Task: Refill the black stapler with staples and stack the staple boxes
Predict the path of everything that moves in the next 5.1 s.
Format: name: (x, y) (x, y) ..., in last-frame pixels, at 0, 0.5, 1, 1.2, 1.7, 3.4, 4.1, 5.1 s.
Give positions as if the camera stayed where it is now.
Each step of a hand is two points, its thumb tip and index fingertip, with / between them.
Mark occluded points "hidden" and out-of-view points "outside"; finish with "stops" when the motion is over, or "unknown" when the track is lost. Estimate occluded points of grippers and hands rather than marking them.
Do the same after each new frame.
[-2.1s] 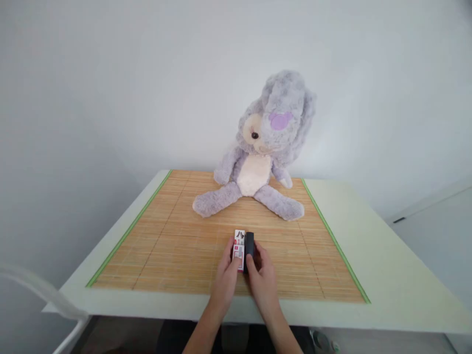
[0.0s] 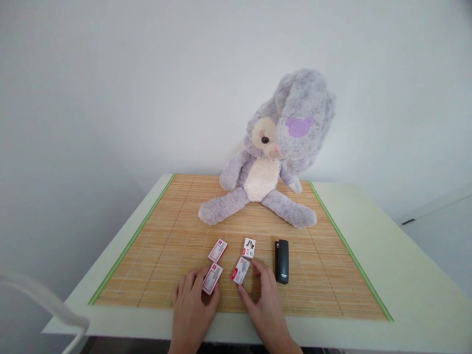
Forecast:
black stapler: (282, 261) (282, 261) (283, 259) (284, 262) (249, 266) (266, 262) stops
red and white staple box: (212, 278) (208, 273) stops
white and grey staple box with red logo: (240, 270) (239, 273) (251, 286) (253, 288) (252, 288) (252, 289) (251, 286) (239, 285)
left hand: (213, 286)/(212, 271) (221, 274)/(218, 256) (246, 298)/(256, 276) (252, 305)/(257, 276) (247, 297)/(248, 272) (245, 298)/(247, 280) (234, 295)/(232, 270) (235, 292)/(235, 272)
right hand: (246, 285)/(251, 262) (249, 249)/(256, 229) (279, 255)/(290, 237) (286, 269)/(283, 259) (251, 270)/(242, 260) (264, 290)/(266, 294) (263, 289)/(260, 268) (242, 270)/(240, 271)

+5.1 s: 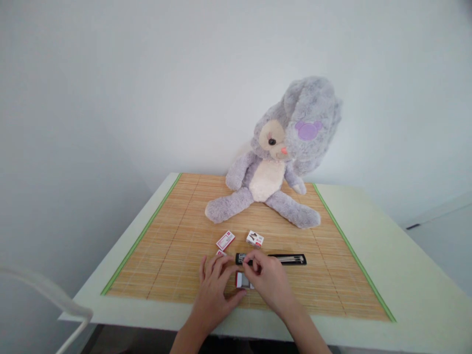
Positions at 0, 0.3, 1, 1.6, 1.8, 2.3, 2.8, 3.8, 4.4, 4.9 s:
black stapler: (273, 260) (273, 260) (273, 260) (273, 260) (273, 260) (273, 260) (270, 259) (251, 256) (267, 261) (268, 261)
red and white staple box: (221, 254) (221, 254) (221, 254) (221, 254) (221, 254) (221, 254) (221, 254) (221, 254) (220, 264) (225, 263)
white and grey staple box with red logo: (244, 281) (242, 283) (247, 281) (250, 283) (250, 283) (249, 283) (249, 283) (249, 283) (226, 271) (229, 271)
left hand: (239, 288)/(240, 268) (240, 288)/(240, 275) (238, 290)/(239, 271) (236, 291)/(239, 275) (237, 292)/(239, 275) (240, 293)/(237, 262) (244, 292)/(240, 259) (242, 293)/(244, 271) (225, 280)/(221, 275) (226, 276)/(221, 251)
right hand: (247, 266)/(245, 268) (251, 286)/(246, 287) (256, 285)/(252, 281) (265, 293)/(259, 284) (262, 292)/(259, 291) (280, 276)/(279, 253) (292, 260)/(288, 252) (252, 260)/(248, 252) (268, 264)/(264, 256) (268, 263)/(264, 256)

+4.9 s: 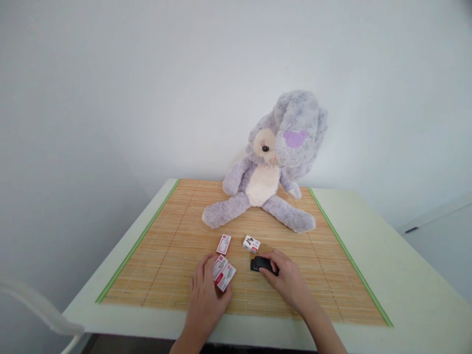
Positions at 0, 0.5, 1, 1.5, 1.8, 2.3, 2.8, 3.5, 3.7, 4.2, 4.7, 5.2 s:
black stapler: (263, 265) (263, 264) (264, 264) (264, 265) (264, 266) (264, 267) (264, 267) (265, 266) (267, 268) (246, 264) (204, 258) (197, 260)
small white staple box with black picture: (251, 244) (251, 244) (251, 244) (251, 244) (251, 244) (251, 244) (251, 242) (196, 243) (195, 245) stops
red and white staple box: (219, 265) (220, 262) hidden hidden hidden hidden (172, 267) hidden hidden hidden hidden hidden
red and white staple box: (223, 244) (224, 243) (207, 243) (184, 244) stops
white and grey staple box with red logo: (226, 276) (228, 269) (212, 266) (186, 267) stops
left hand: (223, 282)/(218, 256) (227, 272)/(225, 246) (214, 267)/(209, 250) (188, 267)/(184, 250) (186, 266)/(181, 250) (187, 266)/(182, 250) (247, 253)/(255, 245) (201, 242)/(196, 244) (191, 245)/(186, 241) (180, 253)/(179, 243) stops
right hand: (264, 268)/(260, 261) (264, 268)/(261, 260) (265, 268)/(261, 260) (265, 269)/(260, 260) (265, 270)/(261, 262) (265, 270)/(262, 261) (264, 270)/(261, 262) (265, 269)/(262, 261) (269, 271)/(268, 261) (246, 268)/(245, 265) (206, 280)/(204, 258) (193, 284)/(201, 258)

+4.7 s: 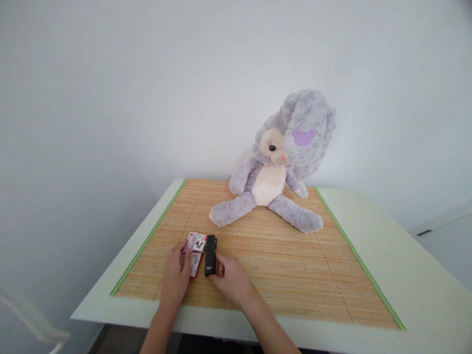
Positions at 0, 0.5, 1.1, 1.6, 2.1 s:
left hand: (189, 251)/(189, 242) (188, 252)/(189, 243) (190, 253)/(191, 244) (189, 253)/(191, 244) (202, 263)/(204, 249)
right hand: (213, 277)/(211, 256) (201, 280)/(208, 255) (203, 281)/(209, 257) (205, 280)/(209, 255) (239, 269)/(240, 246)

